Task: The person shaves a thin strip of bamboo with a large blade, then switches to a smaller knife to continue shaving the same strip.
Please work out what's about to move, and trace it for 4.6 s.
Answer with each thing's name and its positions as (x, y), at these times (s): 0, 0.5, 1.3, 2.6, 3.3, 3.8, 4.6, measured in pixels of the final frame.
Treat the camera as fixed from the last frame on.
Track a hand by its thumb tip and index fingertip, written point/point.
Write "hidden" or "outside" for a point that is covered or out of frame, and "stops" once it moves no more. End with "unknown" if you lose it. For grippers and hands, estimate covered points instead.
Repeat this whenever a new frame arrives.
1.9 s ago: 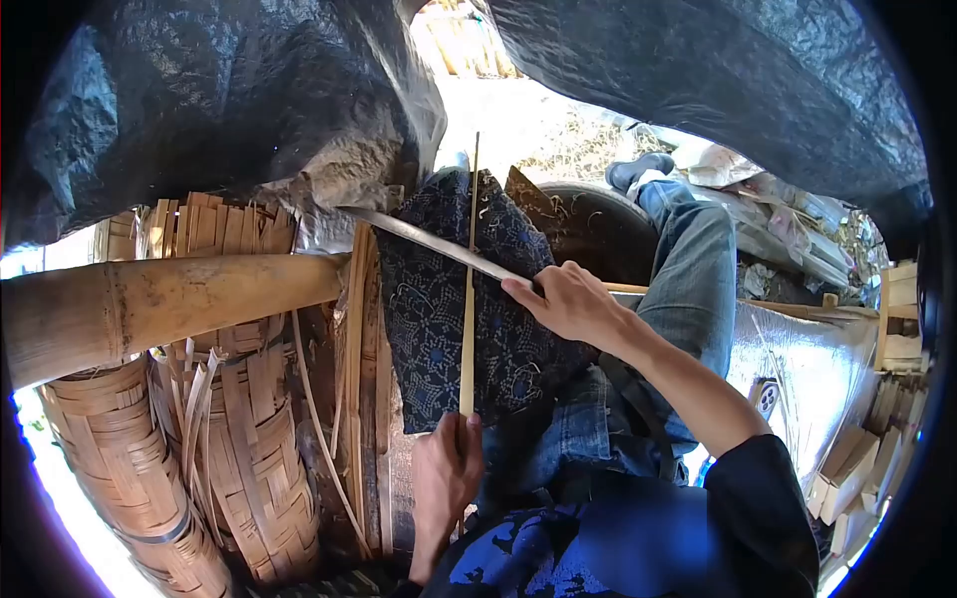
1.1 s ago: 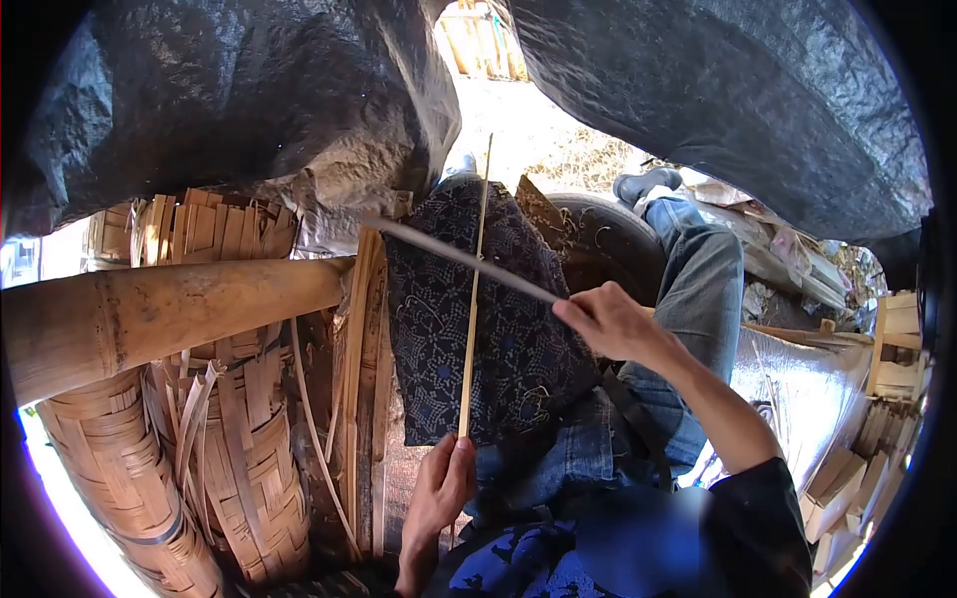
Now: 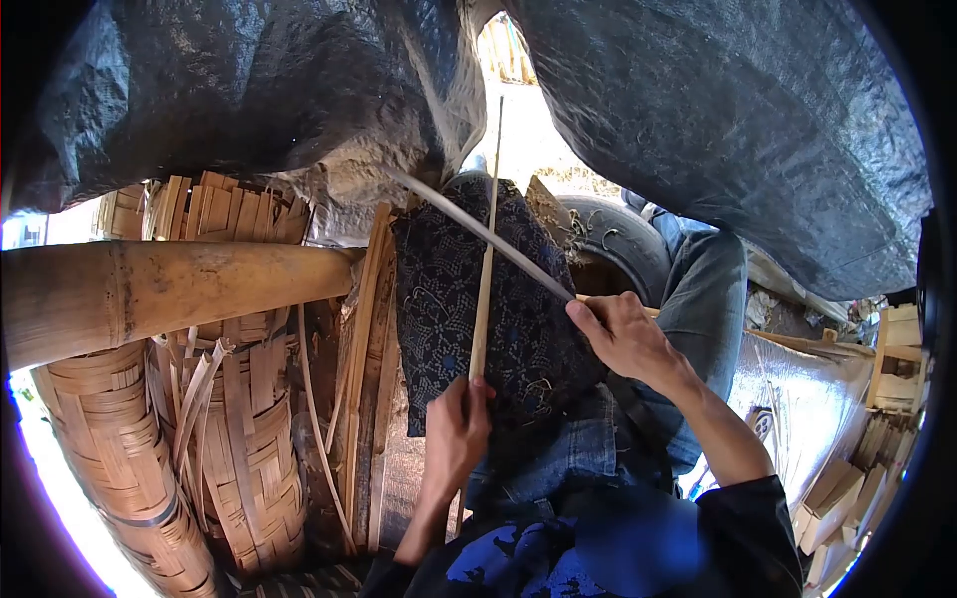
thin bamboo strip: (486, 274) (480, 278) (485, 291) (483, 307) (481, 313) (481, 304) (485, 299)
long steel knife: (501, 245) (473, 303) (473, 289) (479, 261) (458, 287) (499, 235) (472, 268)
left hand: (478, 379)/(485, 401) (451, 380)/(483, 392) (471, 379)/(491, 384) (462, 395)/(480, 402) (466, 401)/(486, 404) (461, 394)/(483, 399) (472, 382)/(491, 387)
right hand: (570, 307)/(596, 331) (550, 349)/(583, 361) (558, 342)/(538, 319) (539, 302)/(575, 336) (528, 335)/(573, 356) (543, 277)/(576, 312) (550, 336)/(532, 309)

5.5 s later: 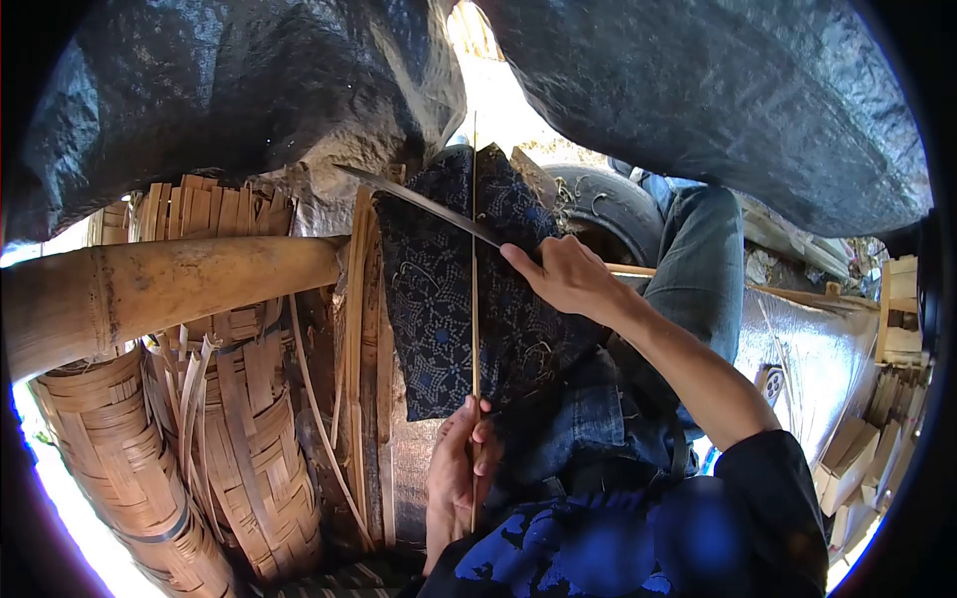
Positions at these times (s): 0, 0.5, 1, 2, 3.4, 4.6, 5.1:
thin bamboo strip: (476, 299) (469, 259) (473, 297) (466, 322) (477, 254) (478, 267) (471, 265)
long steel knife: (449, 215) (446, 239) (447, 222) (469, 153) (506, 217) (473, 251) (462, 250)
left hand: (463, 401)/(485, 405) (459, 344)/(479, 347) (463, 396)/(486, 401) (449, 430)/(474, 438) (470, 350)/(501, 370) (460, 355)/(491, 360) (457, 349)/(484, 355)
right hand: (508, 262)/(548, 272) (525, 286)/(544, 293) (517, 275)/(544, 282) (523, 192)/(563, 213) (586, 300)/(601, 279) (559, 294)/(598, 316) (558, 290)/(598, 311)

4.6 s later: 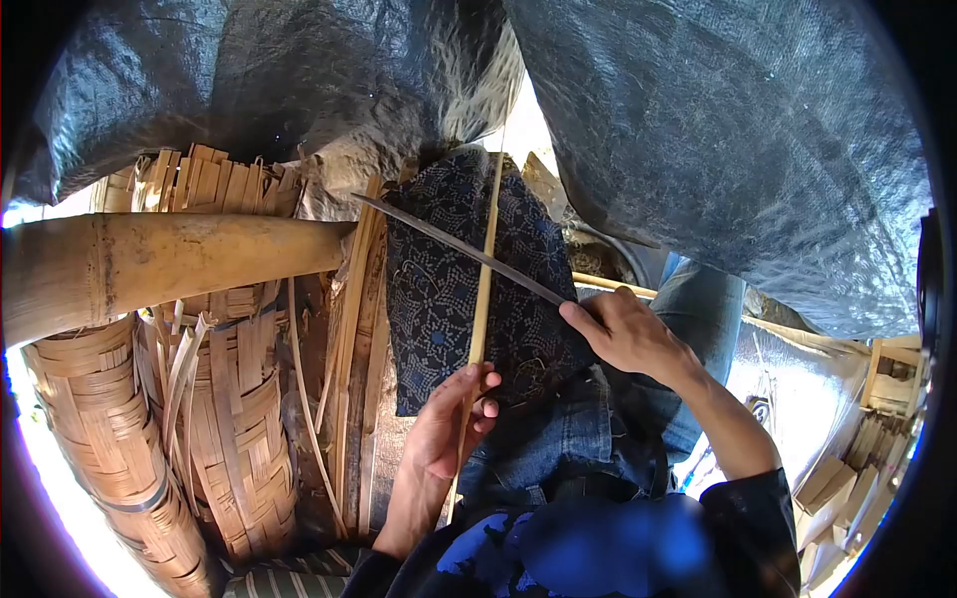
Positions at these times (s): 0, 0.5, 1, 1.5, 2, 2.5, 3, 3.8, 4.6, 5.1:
thin bamboo strip: (484, 274) (478, 271) (478, 276) (473, 285) (473, 273) (475, 276) (470, 281) (474, 290) (471, 268) (464, 274)
long steel knife: (481, 257) (470, 255) (470, 263) (477, 219) (461, 271) (445, 261) (466, 208) (461, 234) (458, 270) (441, 265)
left hand: (457, 360)/(487, 368) (455, 354)/(481, 361) (465, 352)/(484, 372) (449, 375)/(473, 390) (462, 348)/(482, 366) (463, 354)/(482, 375) (446, 368)/(469, 385) (460, 380)/(479, 402) (468, 357)/(487, 377) (465, 356)/(483, 374)
right hand: (562, 310)/(597, 335) (562, 306)/(597, 330) (550, 321)/(584, 325) (540, 278)/(566, 293) (541, 333)/(560, 318) (527, 315)/(565, 331) (527, 255)/(566, 288) (534, 284)/(574, 318) (543, 334)/(542, 311) (522, 314)/(571, 338)

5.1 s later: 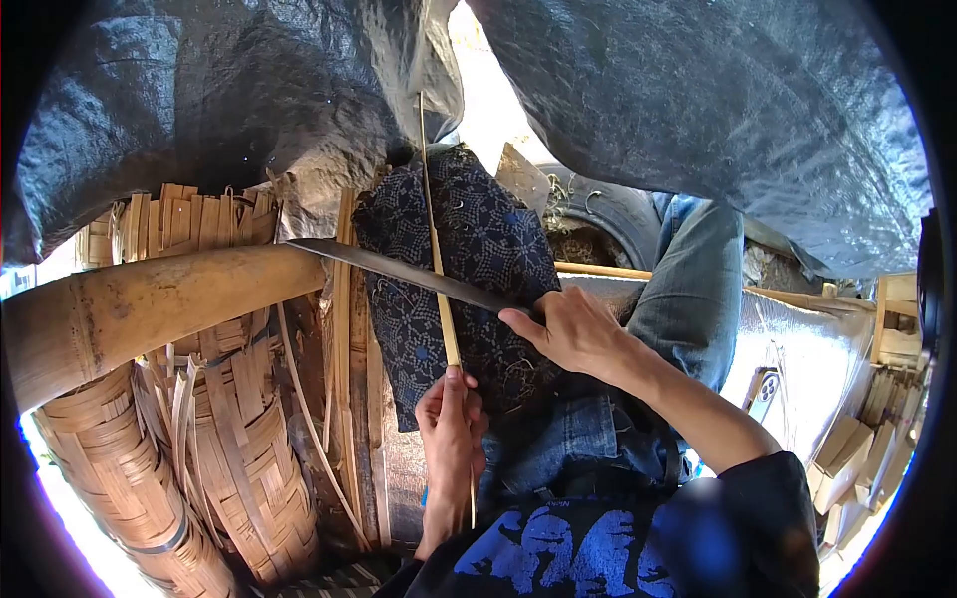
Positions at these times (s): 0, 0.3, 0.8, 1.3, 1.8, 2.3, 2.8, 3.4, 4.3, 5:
thin bamboo strip: (441, 283) (447, 272) (453, 276) (457, 277) (454, 275) (460, 297) (452, 275) (457, 303) (450, 280) (455, 289)
long steel knife: (417, 277) (429, 267) (432, 263) (435, 269) (416, 266) (425, 221) (430, 276) (424, 228) (425, 261) (407, 252)
left hand: (452, 368)/(473, 383) (435, 358)/(463, 374) (436, 345)/(471, 368) (455, 359)/(484, 380) (442, 361)/(455, 388) (447, 386)/(454, 420) (438, 362)/(450, 393) (450, 395)/(460, 431) (445, 369)/(455, 402) (444, 378)/(445, 413)
right hand: (507, 317)/(562, 335) (521, 319)/(541, 325) (538, 321)/(534, 305) (527, 331)/(526, 302) (505, 311)/(554, 332) (494, 267)/(545, 299) (522, 330)/(549, 335) (495, 273)/(549, 306) (511, 313)/(551, 334) (489, 298)/(541, 320)

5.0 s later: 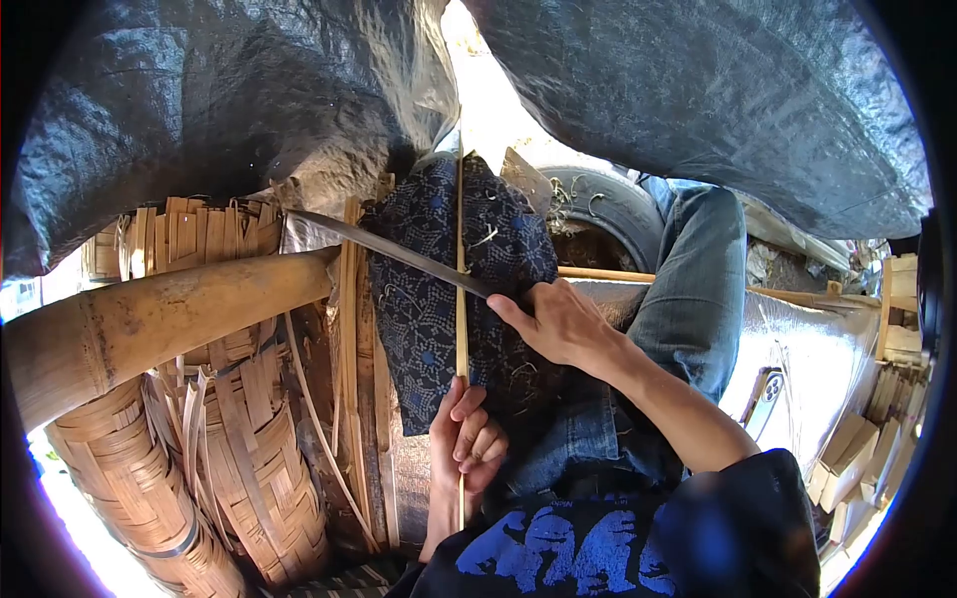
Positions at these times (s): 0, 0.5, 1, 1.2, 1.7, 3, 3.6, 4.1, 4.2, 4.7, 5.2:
thin bamboo strip: (461, 295) (458, 296) (461, 291) (463, 282) (462, 299) (463, 303) (459, 271) (462, 282) (463, 285) (457, 287) (461, 272)
long steel knife: (413, 259) (416, 254) (438, 252) (438, 272) (417, 252) (435, 247) (434, 258) (424, 254) (420, 245) (431, 227) (432, 255)
left hand: (451, 382)/(453, 416) (455, 381)/(460, 421) (448, 379)/(451, 416) (450, 370)/(451, 407) (456, 382)/(462, 419) (458, 394)/(463, 431) (448, 353)/(446, 388) (457, 364)/(465, 399) (458, 372)/(464, 409) (450, 371)/(449, 409) (458, 348)/(463, 391)
right hand: (495, 303)/(546, 323) (495, 296)/(549, 322) (518, 296)/(556, 319) (519, 334)/(555, 336) (497, 306)/(546, 327) (507, 298)/(553, 324) (521, 308)/(554, 326) (510, 312)/(540, 319) (500, 296)/(544, 314) (502, 269)/(550, 301) (520, 309)/(523, 298)

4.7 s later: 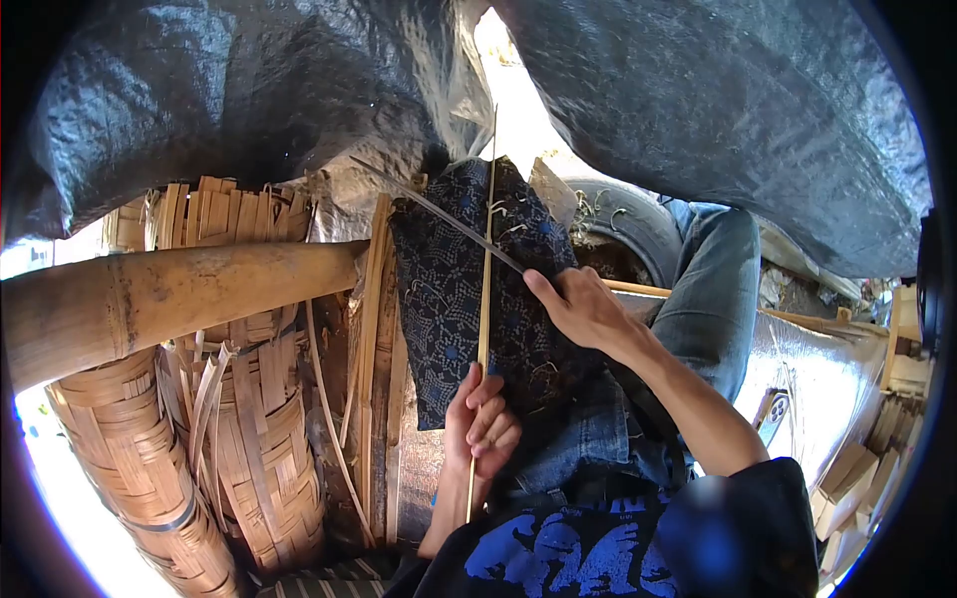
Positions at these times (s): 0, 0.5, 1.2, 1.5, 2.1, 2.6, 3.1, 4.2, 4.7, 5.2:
long steel knife: (464, 229) (461, 256) (441, 259) (439, 260) (497, 214) (467, 272) (456, 265) (460, 266) (445, 259) (464, 221)
left hand: (472, 368)/(469, 404) (482, 346)/(484, 388) (482, 358)/(490, 401) (481, 362)/(489, 404) (479, 385)/(474, 423) (471, 351)/(480, 391) (479, 355)/(491, 393) (471, 364)/(485, 397) (483, 377)/(494, 413) (467, 376)/(478, 416)
right hand: (530, 274)/(571, 308) (542, 314)/(545, 304) (511, 301)/(561, 326) (515, 304)/(561, 324) (540, 264)/(575, 302) (547, 318)/(590, 347) (539, 327)/(569, 332) (539, 311)/(581, 337) (520, 302)/(567, 326) (532, 262)/(575, 299)

